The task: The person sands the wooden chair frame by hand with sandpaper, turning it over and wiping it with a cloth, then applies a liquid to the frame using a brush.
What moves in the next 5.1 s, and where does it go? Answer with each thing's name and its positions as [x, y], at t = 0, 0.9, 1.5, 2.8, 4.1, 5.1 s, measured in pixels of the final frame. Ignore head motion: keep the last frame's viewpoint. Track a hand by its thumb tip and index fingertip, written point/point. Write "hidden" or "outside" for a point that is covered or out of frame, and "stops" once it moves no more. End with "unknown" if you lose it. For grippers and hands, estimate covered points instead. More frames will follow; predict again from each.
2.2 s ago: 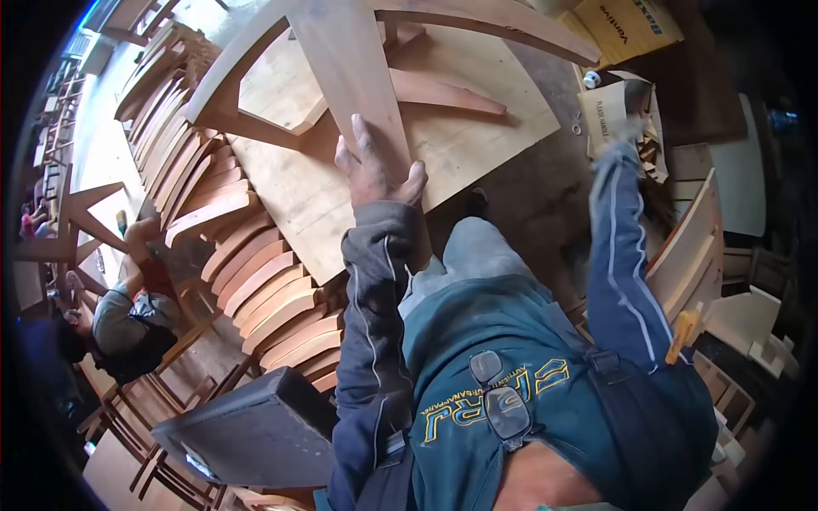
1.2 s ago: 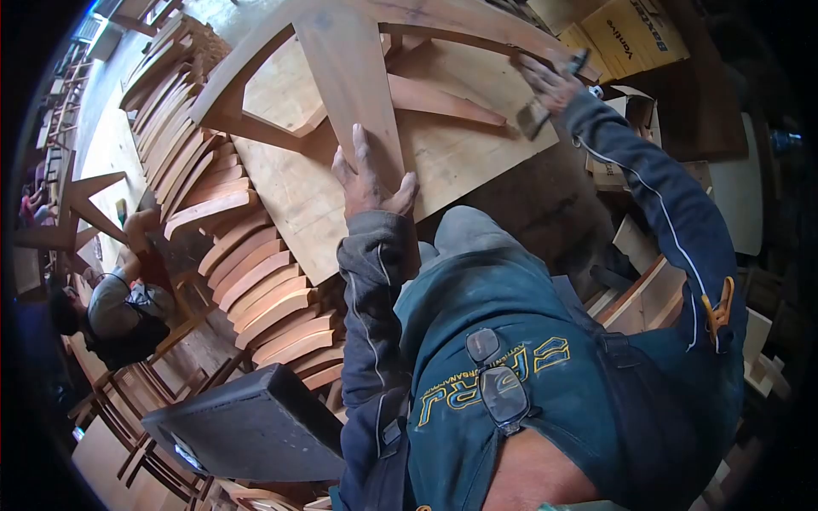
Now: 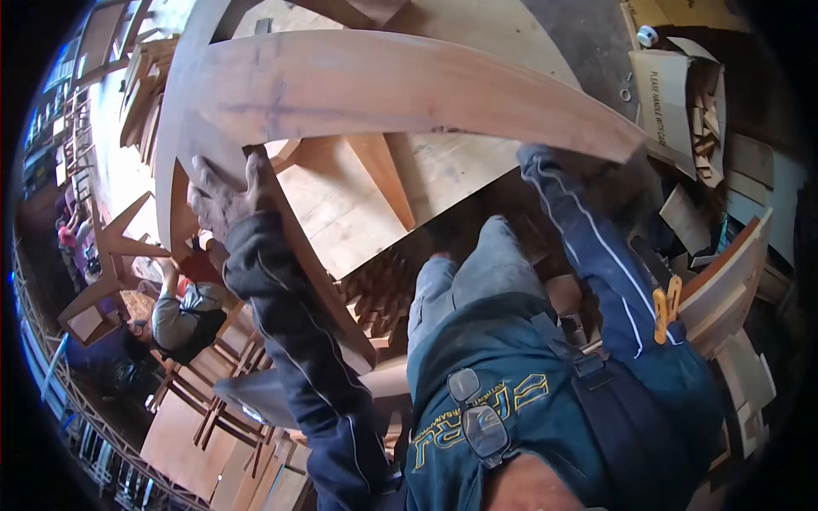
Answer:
wooden chair frame: [275, 109] [256, 108] [284, 105] [237, 101] [192, 328] [223, 347]
dark flat paintbrush: [554, 147] [489, 56] [489, 53] [495, 63] stops
folded dark sandpaper: [498, 241] [498, 241] [479, 51] hidden [279, 385] [252, 304]
left hand: [258, 154]/[186, 148] [255, 166]/[188, 159] [243, 157]/[189, 152] [258, 166]/[184, 159] [286, 350]/[271, 345] [310, 379]/[286, 352]
right hand: [515, 136]/[526, 115] [486, 83]/[493, 81] [483, 85]/[483, 75] [516, 126]/[515, 119] [276, 365]/[265, 353] [238, 370]/[234, 370]

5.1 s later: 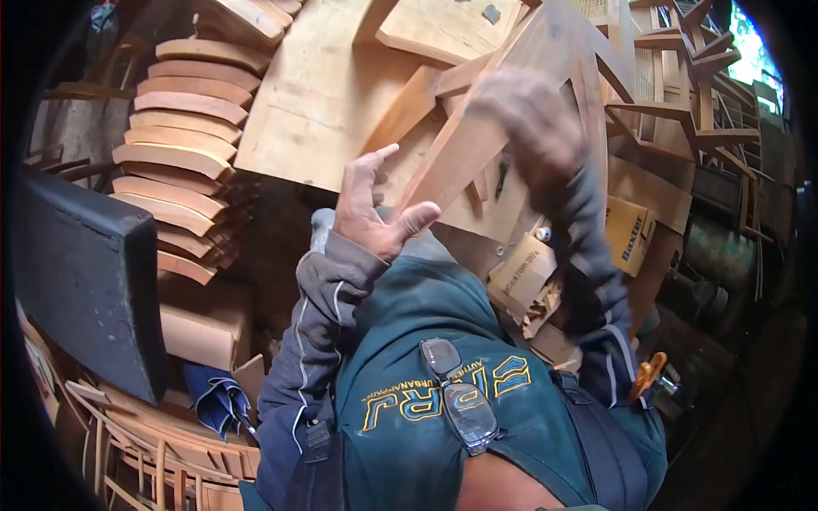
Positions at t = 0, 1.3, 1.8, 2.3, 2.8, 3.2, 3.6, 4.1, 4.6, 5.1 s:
wooden chair frame: [524, 83] [478, 65] [474, 58] [481, 67] [462, 96] [448, 116] [452, 114] [455, 112] [475, 85] [500, 73]
folded dark sandpaper: [492, 100] [513, 46] [508, 53] [423, 163] [408, 182] [444, 133] [465, 106] [451, 120] [553, 57] [508, 47]
left hand: [434, 210]/[391, 151] [435, 219]/[406, 193] [433, 218]/[404, 186] [434, 220]/[404, 189] [429, 231]/[427, 199] [427, 233]/[424, 205] [428, 233]/[422, 209] [431, 233]/[421, 204] [434, 231]/[420, 202] [428, 222]/[418, 196]
right hand: [506, 107]/[488, 91] [532, 45]/[506, 50] [532, 54]/[505, 55] [450, 168]/[422, 171] [436, 190]/[405, 188] [471, 164]/[432, 152] [494, 137]/[454, 124] [467, 149]/[444, 136] [563, 52]/[544, 51] [528, 41]/[504, 44]

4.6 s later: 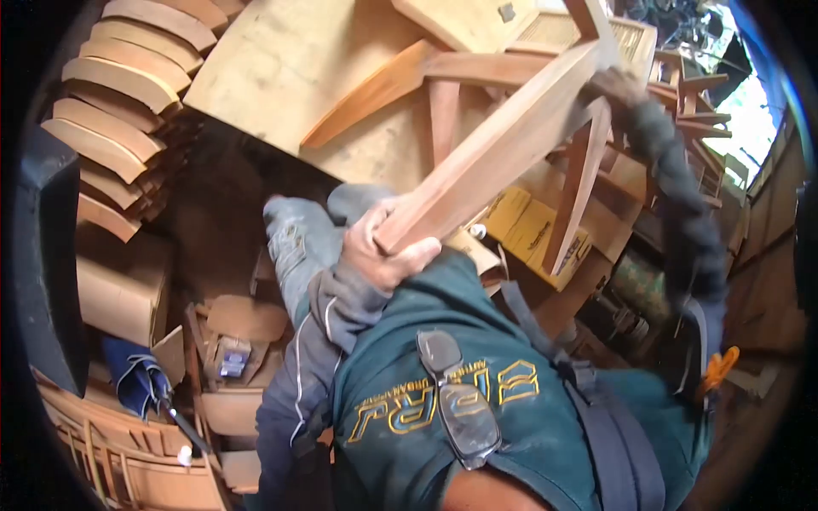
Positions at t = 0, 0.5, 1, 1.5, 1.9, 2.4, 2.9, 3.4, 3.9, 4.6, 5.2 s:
wooden chair frame: [524, 96] [537, 99] [543, 84] [539, 92] [530, 81] [533, 96] [538, 82] [528, 85] [514, 98] [532, 101] [561, 92]
folded dark sandpaper: [591, 92] [562, 68] [584, 49] [573, 52] [485, 131] [584, 45] [470, 133] [413, 214] [521, 97] [600, 90] [504, 197]
left hand: [434, 248]/[417, 206] [434, 240]/[419, 199] [436, 248]/[418, 200] [438, 250]/[419, 197] [430, 248]/[414, 200] [430, 248]/[416, 200] [433, 246]/[419, 204] [420, 242]/[427, 204] [419, 248]/[427, 216] [420, 249]/[428, 213] [423, 236]/[337, 133]
right hand: [603, 93]/[585, 83] [583, 71]/[560, 63] [610, 61]/[577, 51] [598, 64]/[572, 56] [519, 143]/[481, 137] [602, 52]/[582, 44] [499, 139]/[461, 146] [442, 199]/[413, 200] [539, 107]/[515, 101] [618, 97]/[597, 83] [512, 208]/[511, 174]

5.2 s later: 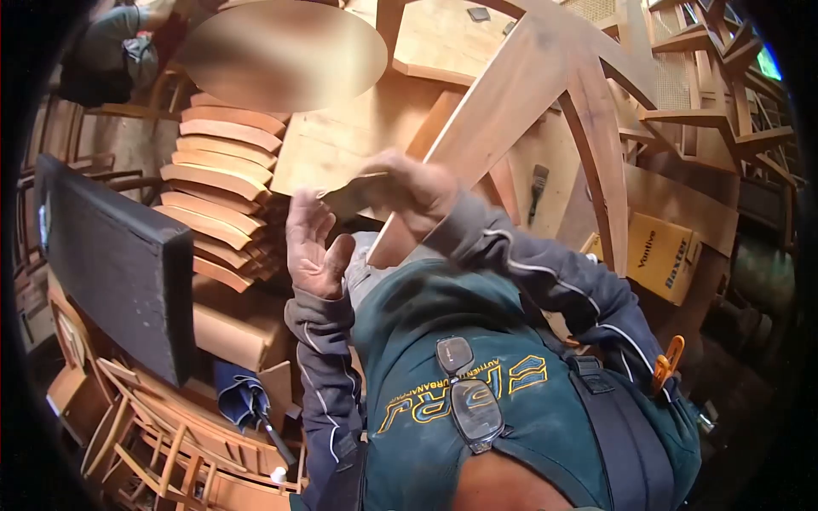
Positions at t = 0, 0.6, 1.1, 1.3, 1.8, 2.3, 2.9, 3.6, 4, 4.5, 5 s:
wooden chair frame: [524, 70] [524, 70] [524, 70] [524, 70] [493, 116] [491, 147] [499, 128] [536, 110] [544, 95] stops
folded dark sandpaper: [354, 195] [393, 176] [348, 178] [367, 206] [388, 229] [399, 180] [391, 229] [415, 161] [472, 86] [493, 69] [495, 33]
left hand: [352, 238]/[301, 192] [406, 196]/[372, 154] [348, 181]/[345, 166] [369, 208]/[366, 188] [394, 233]/[382, 225] [403, 196]/[390, 179] [396, 240]/[388, 227] [422, 160]/[410, 149] [484, 89]/[472, 82] [508, 68]/[491, 56] [508, 37]/[490, 29]
right hand: [368, 200]/[353, 180] [409, 174]/[391, 173] [437, 211]/[416, 214] [562, 168]/[561, 153] [567, 142]/[594, 112] [583, 160]/[603, 117] [575, 143]/[610, 115] [581, 152]/[618, 118] [576, 152]/[611, 117] stops

